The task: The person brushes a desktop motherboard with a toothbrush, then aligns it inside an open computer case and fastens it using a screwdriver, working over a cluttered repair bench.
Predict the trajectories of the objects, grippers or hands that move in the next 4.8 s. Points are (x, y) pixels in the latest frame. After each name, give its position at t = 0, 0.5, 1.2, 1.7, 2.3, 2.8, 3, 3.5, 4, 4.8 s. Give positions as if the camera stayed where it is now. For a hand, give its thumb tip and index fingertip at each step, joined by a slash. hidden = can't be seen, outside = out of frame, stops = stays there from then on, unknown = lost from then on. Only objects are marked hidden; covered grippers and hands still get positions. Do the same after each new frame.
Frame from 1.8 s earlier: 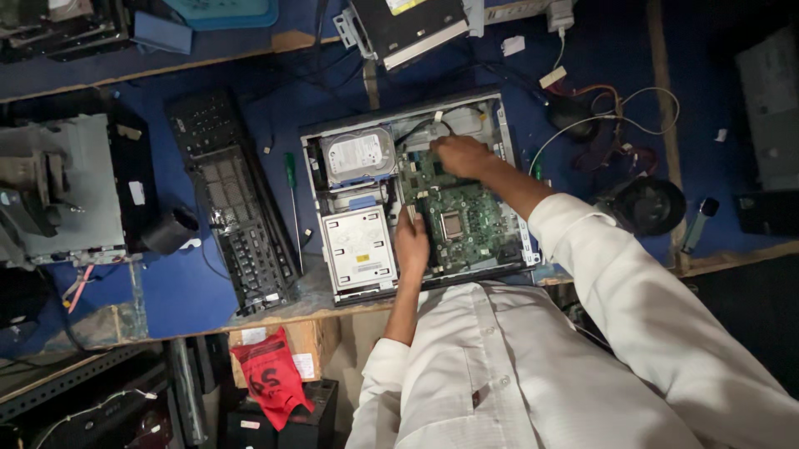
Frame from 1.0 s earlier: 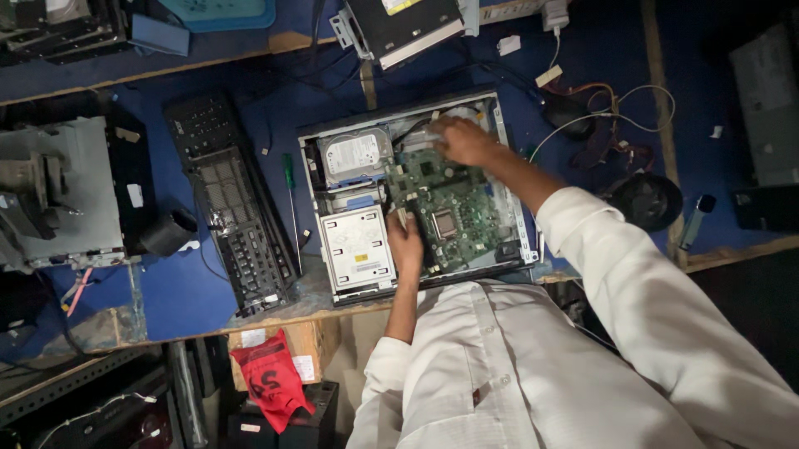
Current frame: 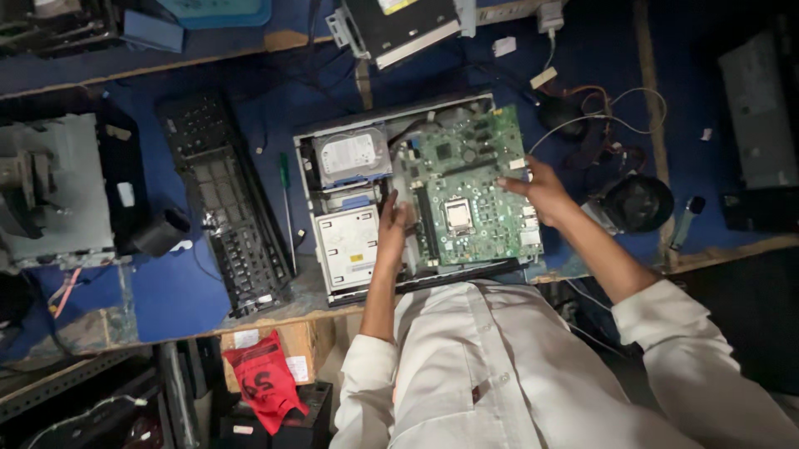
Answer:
green motherboard: (469, 191) (451, 200) (444, 197) (440, 190) (445, 186) (443, 189) (442, 189) (444, 196) (448, 209) (446, 206)
left hand: (407, 203)/(397, 187) (416, 204)/(392, 191) (408, 208)/(385, 197) (404, 207)/(381, 196) (405, 213)/(384, 199) (403, 214)/(381, 197) (402, 214)/(379, 197) (407, 219)/(381, 206) (408, 222)/(383, 211) (419, 225)/(387, 209)
right hand: (500, 183)/(501, 162) (474, 188)/(478, 168) (465, 178)/(466, 158) (458, 166)/(472, 142) (450, 176)/(479, 141) (455, 183)/(481, 147) (454, 177)/(479, 142) (459, 179)/(479, 153) (454, 207)/(491, 179) (451, 230)/(458, 203)

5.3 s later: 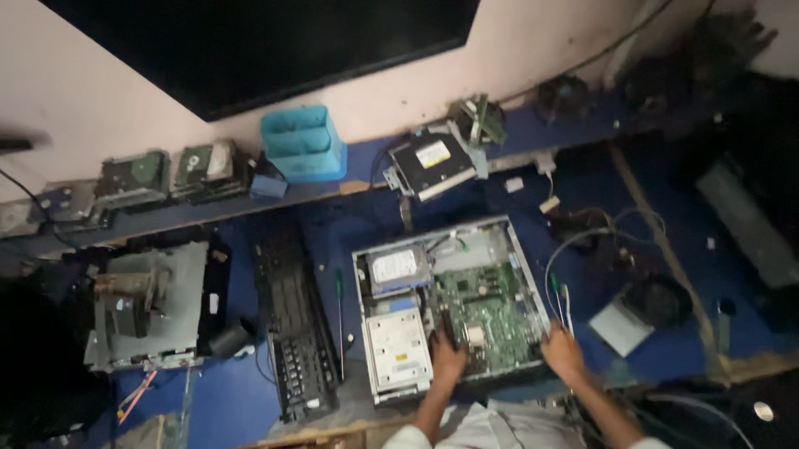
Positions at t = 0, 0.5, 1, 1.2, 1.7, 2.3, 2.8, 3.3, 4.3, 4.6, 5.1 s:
left hand: (470, 338)/(436, 311) (457, 336)/(429, 304) (454, 338)/(430, 313) (447, 336)/(430, 310) (445, 339)/(431, 308) (443, 331)/(433, 306) (453, 329)/(427, 310) (446, 346)/(432, 313) (529, 310)/(525, 296) (522, 311)/(525, 298) (532, 310)/(529, 299)
right hand: (539, 325)/(548, 319) (537, 342)/(548, 340) (537, 332)/(547, 327) (533, 330)/(545, 316) (509, 297)/(507, 293) (510, 298)/(517, 297) (548, 288)/(547, 275) (545, 349)/(553, 332) (546, 386)/(559, 371) (549, 386)/(557, 380) (553, 386)/(557, 380)

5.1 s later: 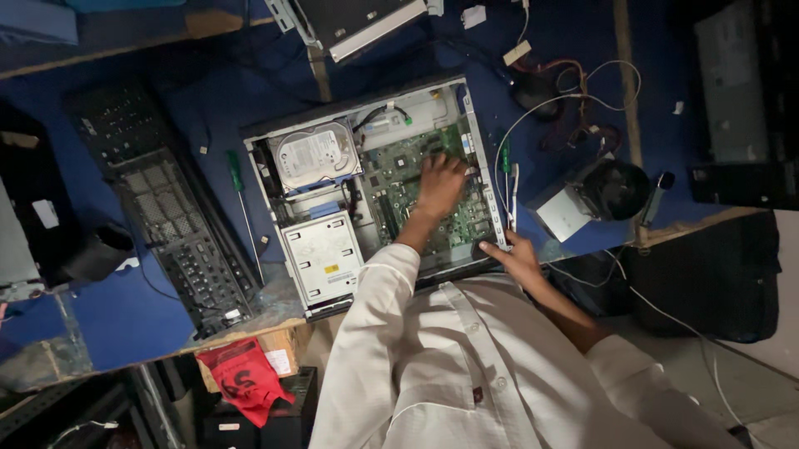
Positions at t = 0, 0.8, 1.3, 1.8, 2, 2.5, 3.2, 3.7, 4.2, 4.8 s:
green motherboard: (428, 193) (431, 190) (434, 191) (435, 192) (433, 190) (432, 189) (431, 189) (412, 195) (411, 193) (421, 180)
left hand: (472, 174)/(470, 161) (405, 228)/(368, 206) (394, 224)/(372, 199) (388, 225)/(372, 196) (391, 225)/(371, 196) (389, 224)/(370, 193) (382, 218)/(366, 187) (369, 230)/(346, 192) (366, 228)/(350, 192) (407, 209)/(392, 177)
right hand: (482, 244)/(485, 237) (459, 264)/(476, 226) (455, 261)/(483, 235) (464, 184)/(461, 178) (463, 179)/(464, 173) (458, 173)/(460, 163) (472, 214)/(477, 203) (444, 243)/(452, 220) (448, 237)/(454, 223) (470, 207)/(475, 199)

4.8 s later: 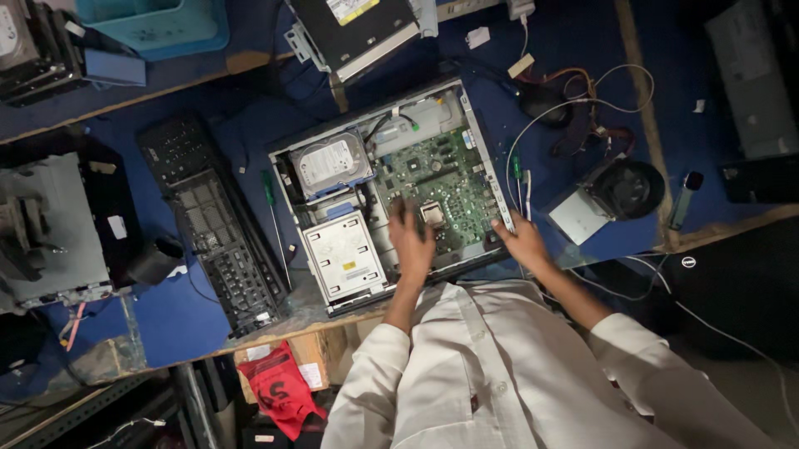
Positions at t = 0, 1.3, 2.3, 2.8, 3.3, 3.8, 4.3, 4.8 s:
green motherboard: (442, 195) (426, 198) (430, 190) stops
left hand: (430, 223)/(413, 192) (450, 174)/(447, 161) (495, 163)/(477, 172) (492, 163)/(477, 171) (491, 167)/(468, 163) (494, 168)/(482, 155) (491, 178)/(473, 175) (491, 175)/(483, 171)
right hand: (493, 220)/(499, 212) (457, 263)/(453, 233) (491, 261)/(491, 240) (488, 260)/(481, 237) (477, 265)/(465, 236) (489, 251)/(475, 224) (476, 262)/(475, 238) (478, 260)/(476, 233)

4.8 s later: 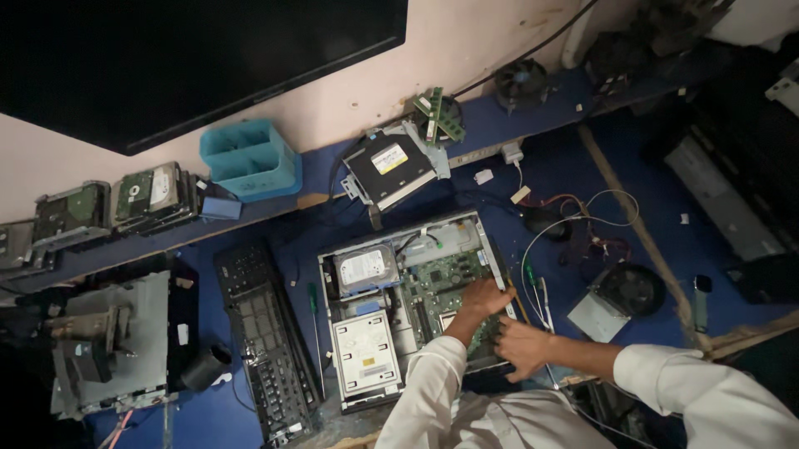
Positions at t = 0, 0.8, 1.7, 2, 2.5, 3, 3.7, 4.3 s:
green motherboard: (459, 306) (458, 306) (460, 303) (462, 305) (461, 306) (459, 312) (443, 317) (446, 312)
left hand: (514, 290)/(506, 287) (510, 289)/(495, 282) (511, 286)/(503, 282) (515, 285)/(506, 286) (441, 313)/(416, 297) (435, 335)/(407, 314) (412, 337)/(391, 325) (412, 335)/(404, 318)
right hand: (513, 380)/(507, 350) (509, 382)/(502, 351) (510, 378)/(497, 348) (514, 380)/(515, 354) (508, 384)/(494, 336) (501, 390)/(502, 335) (481, 337)/(488, 311) (495, 298)/(483, 290)

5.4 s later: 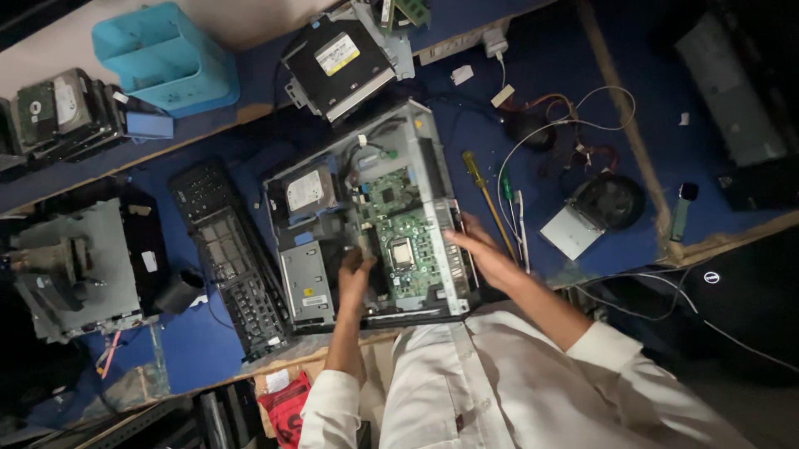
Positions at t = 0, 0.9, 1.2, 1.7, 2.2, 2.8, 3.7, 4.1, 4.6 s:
green motherboard: (407, 234) (447, 223) (449, 221) stops
open desktop computer case: (370, 224) (399, 227) stops
left hand: (373, 256)/(361, 244) (419, 249)/(401, 236) (420, 248)/(399, 233) (426, 263)/(397, 238) (424, 260)/(396, 236) (424, 264)/(398, 239) (427, 255)/(396, 233) (432, 257)/(405, 226) (441, 301)/(445, 294)
right hand: (451, 234)/(452, 214) (478, 216)/(483, 209) (482, 204)/(490, 186) (485, 218)/(496, 190) (479, 240)/(482, 208) (476, 236)/(487, 214) (474, 226)/(485, 211) (521, 206)/(528, 189) (545, 422)/(545, 424)

